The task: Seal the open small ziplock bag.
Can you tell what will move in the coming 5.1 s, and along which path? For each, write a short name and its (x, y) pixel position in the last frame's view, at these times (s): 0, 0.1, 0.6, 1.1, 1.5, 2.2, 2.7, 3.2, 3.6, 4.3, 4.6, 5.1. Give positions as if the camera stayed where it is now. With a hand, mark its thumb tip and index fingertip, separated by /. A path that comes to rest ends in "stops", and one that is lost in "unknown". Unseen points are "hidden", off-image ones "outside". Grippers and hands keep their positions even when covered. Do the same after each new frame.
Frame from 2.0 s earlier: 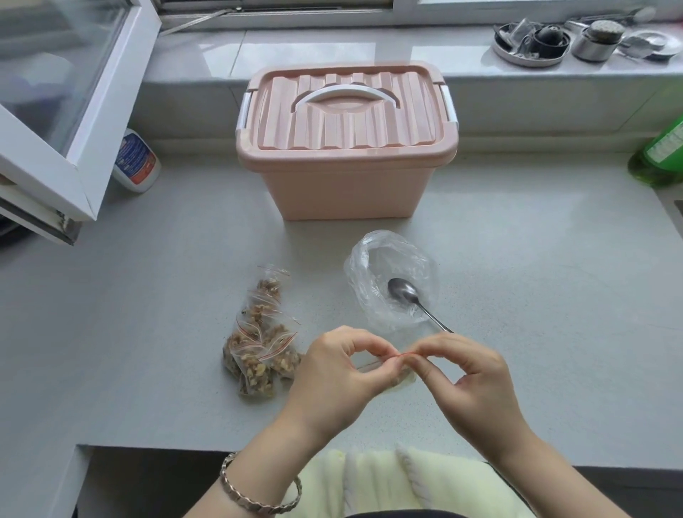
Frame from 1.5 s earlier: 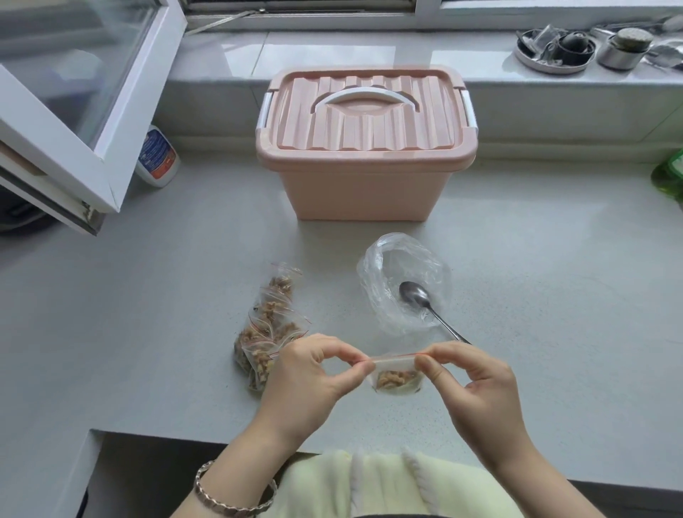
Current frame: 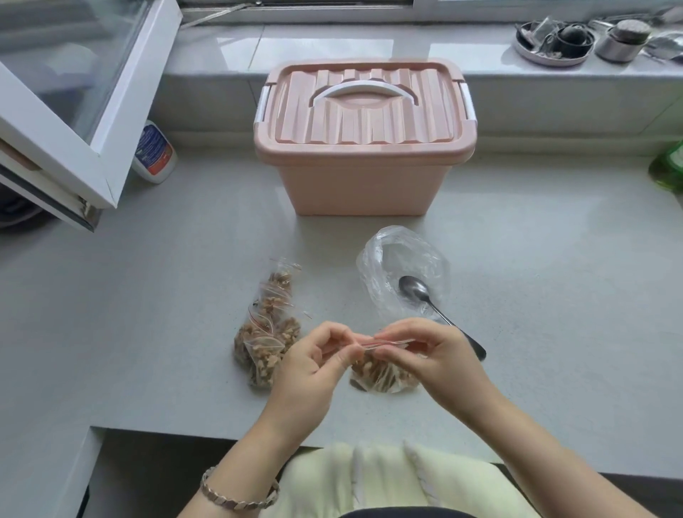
small ziplock bag of nuts: (374, 367) (376, 366) (369, 369) (371, 367) (372, 369) (386, 379) (391, 387) (394, 388) (389, 372) (389, 359) (380, 357) hidden
small ziplock bag of nuts: (266, 362) (266, 362) (266, 362) (266, 362) (266, 362) (266, 362) (266, 362) (266, 362) (266, 362) (263, 358) (296, 364) (383, 360)
left hand: (362, 349)/(358, 351) (369, 347)/(363, 340) (404, 357)/(399, 357) (378, 329)/(390, 331) (379, 331)/(391, 336) (400, 351)/(400, 344) (407, 356)/(406, 361) (389, 361)/(389, 366) (363, 358)/(368, 346) (284, 369)/(246, 354) (310, 376)/(296, 359) (399, 378)/(381, 321)
right hand: (369, 353)/(369, 341) (377, 343)/(375, 342) (388, 341)/(384, 340) (399, 344)/(390, 342) (394, 343)/(398, 349) (406, 344)/(402, 350) (406, 349)/(406, 358) (408, 356)/(407, 365) (409, 352)/(407, 360) (412, 358)/(414, 348) (388, 362)/(383, 350) (393, 346)/(393, 348)

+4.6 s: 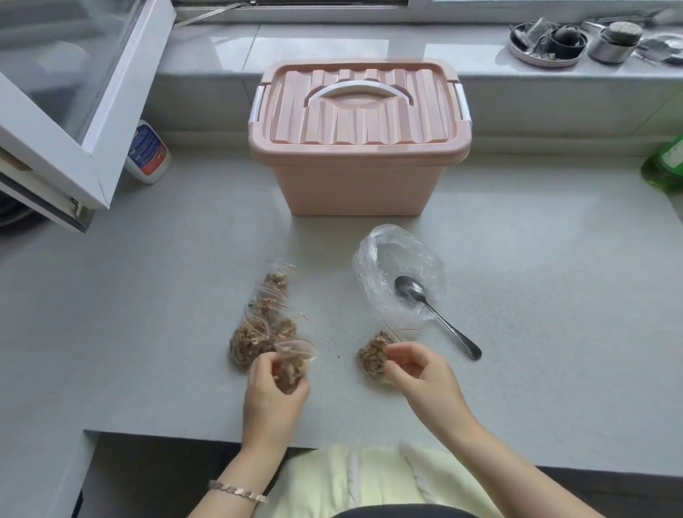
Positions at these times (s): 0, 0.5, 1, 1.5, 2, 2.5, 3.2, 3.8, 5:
small ziplock bag of nuts: (291, 365) (379, 362) (384, 380) (392, 387) (397, 385) (402, 395) (409, 397) (415, 373) (359, 347)
left hand: (306, 377)/(292, 360) (395, 379)/(377, 322) (384, 344)/(388, 350) (390, 348)/(398, 347) (405, 353)/(411, 347) (413, 351)/(412, 351) (418, 350)/(414, 350) (390, 352)/(387, 350) (258, 348)/(241, 329)
right hand: (384, 363)/(379, 351) (389, 347)/(388, 349) (387, 363)/(385, 353) (415, 346)/(405, 354) (403, 346)/(403, 350) (416, 338)/(404, 343) (422, 339)/(409, 345) (428, 339)/(421, 342) (393, 356)/(388, 342)

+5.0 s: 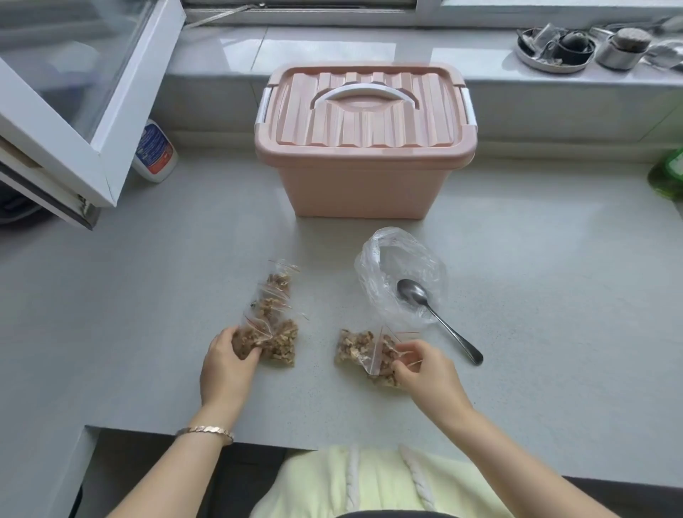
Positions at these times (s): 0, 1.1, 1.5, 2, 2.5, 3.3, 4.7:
small ziplock bag of nuts: (248, 340) (397, 365) (386, 390) (388, 391) (392, 394) (389, 392) (387, 390)
left hand: (260, 347)/(243, 329) (390, 343)/(394, 330) (387, 344)/(389, 346) (393, 356)/(404, 351) (393, 349)/(404, 354) (402, 352)/(407, 352) (394, 357)/(401, 351)
right hand: (395, 358)/(389, 344) (414, 339)/(406, 337) (392, 359)/(386, 361) (389, 356)/(392, 356) (414, 347)/(408, 359) (405, 352)/(399, 356) (390, 359)/(392, 357)

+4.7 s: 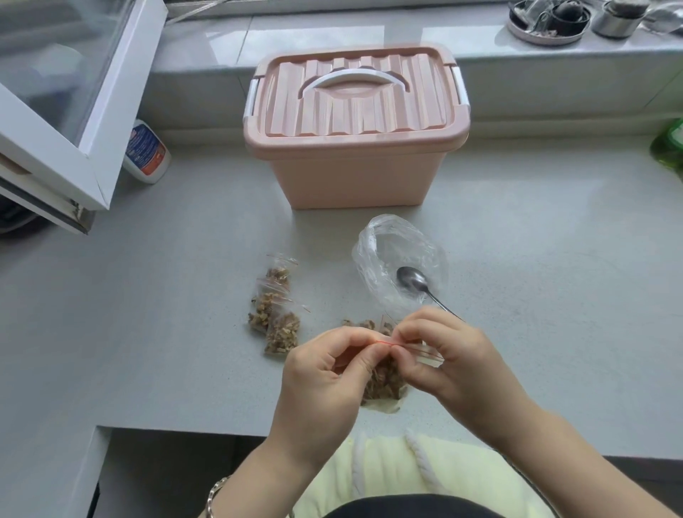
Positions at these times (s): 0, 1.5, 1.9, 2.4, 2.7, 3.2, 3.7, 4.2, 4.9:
small ziplock bag of nuts: (384, 376) (359, 358) hidden hidden hidden hidden hidden hidden hidden
small ziplock bag of nuts: (282, 331) (295, 332) (353, 341) (385, 364) (383, 361) (388, 364) (392, 371) (393, 370) (381, 368)
left hand: (389, 343)/(397, 337) (305, 344)/(292, 327) (377, 360)/(355, 332) (383, 337)/(392, 332) (379, 336)/(388, 329) (385, 335)/(388, 332) (399, 342)/(404, 338) (400, 342)/(400, 338) (382, 348)/(384, 344)
right hand: (386, 345)/(389, 343) (393, 345)/(388, 343) (373, 332)/(375, 331) (391, 332)/(391, 336) (404, 335)/(394, 333) (390, 341)/(393, 341) (401, 337)/(398, 345) (408, 333)/(398, 340) (378, 349)/(376, 348)

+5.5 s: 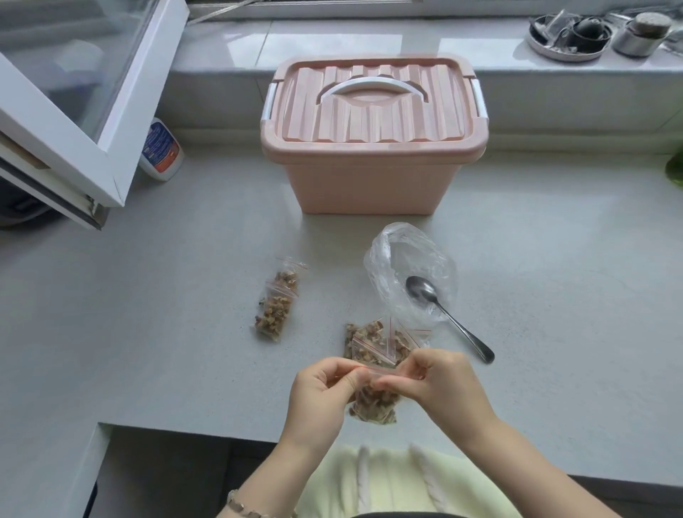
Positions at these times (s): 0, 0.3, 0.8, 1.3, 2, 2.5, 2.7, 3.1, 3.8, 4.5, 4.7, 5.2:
small ziplock bag of nuts: (375, 397) (391, 398) (382, 367) (374, 370) stops
small ziplock bag of nuts: (273, 315) (273, 315) (275, 308) (353, 339) (400, 380) (398, 383) (397, 387) (398, 392) (362, 384) (329, 361) (335, 360) (335, 360)
small ziplock bag of nuts: (286, 280) (286, 280) (286, 280) (286, 280) (286, 280) (286, 280) (286, 280) (286, 280) (286, 280) (281, 281) (281, 280) (322, 307)
left hand: (366, 370)/(373, 375) (336, 349)/(332, 329) (282, 320)/(263, 309) (379, 354)/(364, 347) (398, 346)/(394, 342) (398, 355)/(400, 352) (412, 360)/(408, 361) (420, 371)/(416, 365) (354, 354)/(368, 364) (291, 296)/(256, 272) (287, 299)/(270, 286) (339, 333)/(316, 316)
right hand: (370, 383)/(402, 386) (387, 390)/(413, 383) (390, 352)/(395, 345) (363, 346)/(369, 323) (414, 356)/(406, 352) (399, 358)/(408, 362) (406, 365)/(408, 368) (411, 376)/(413, 375) (355, 372)/(363, 363) (344, 345)/(355, 347) (356, 339)/(362, 342) (348, 318)/(357, 295)

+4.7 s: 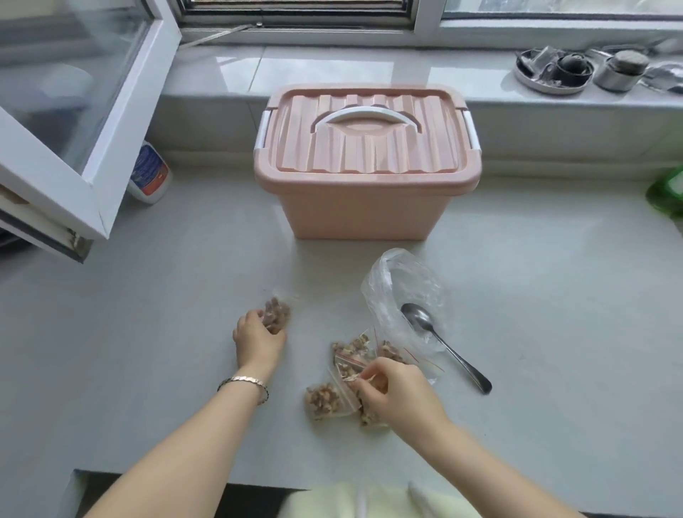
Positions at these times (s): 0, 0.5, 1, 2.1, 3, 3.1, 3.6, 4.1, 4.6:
small ziplock bag of nuts: (275, 313) (325, 354) (372, 388) (388, 429) (394, 430) (395, 431) (391, 409) (366, 409) (382, 399)
left hand: (281, 329)/(263, 315) (336, 371)/(313, 354) (385, 377)/(376, 335) (398, 401)/(401, 392) (415, 409)/(414, 400) (422, 413)/(414, 403) (372, 392)/(387, 394) (359, 386)/(365, 389) (320, 343)/(324, 346)
right hand: (353, 374)/(359, 378) (346, 356)/(354, 332) (404, 369)/(395, 355) (407, 404)/(407, 399) (409, 408)/(409, 411) (411, 408)/(408, 411) (420, 398)/(415, 398) (366, 387)/(378, 393) (385, 334)/(392, 332)

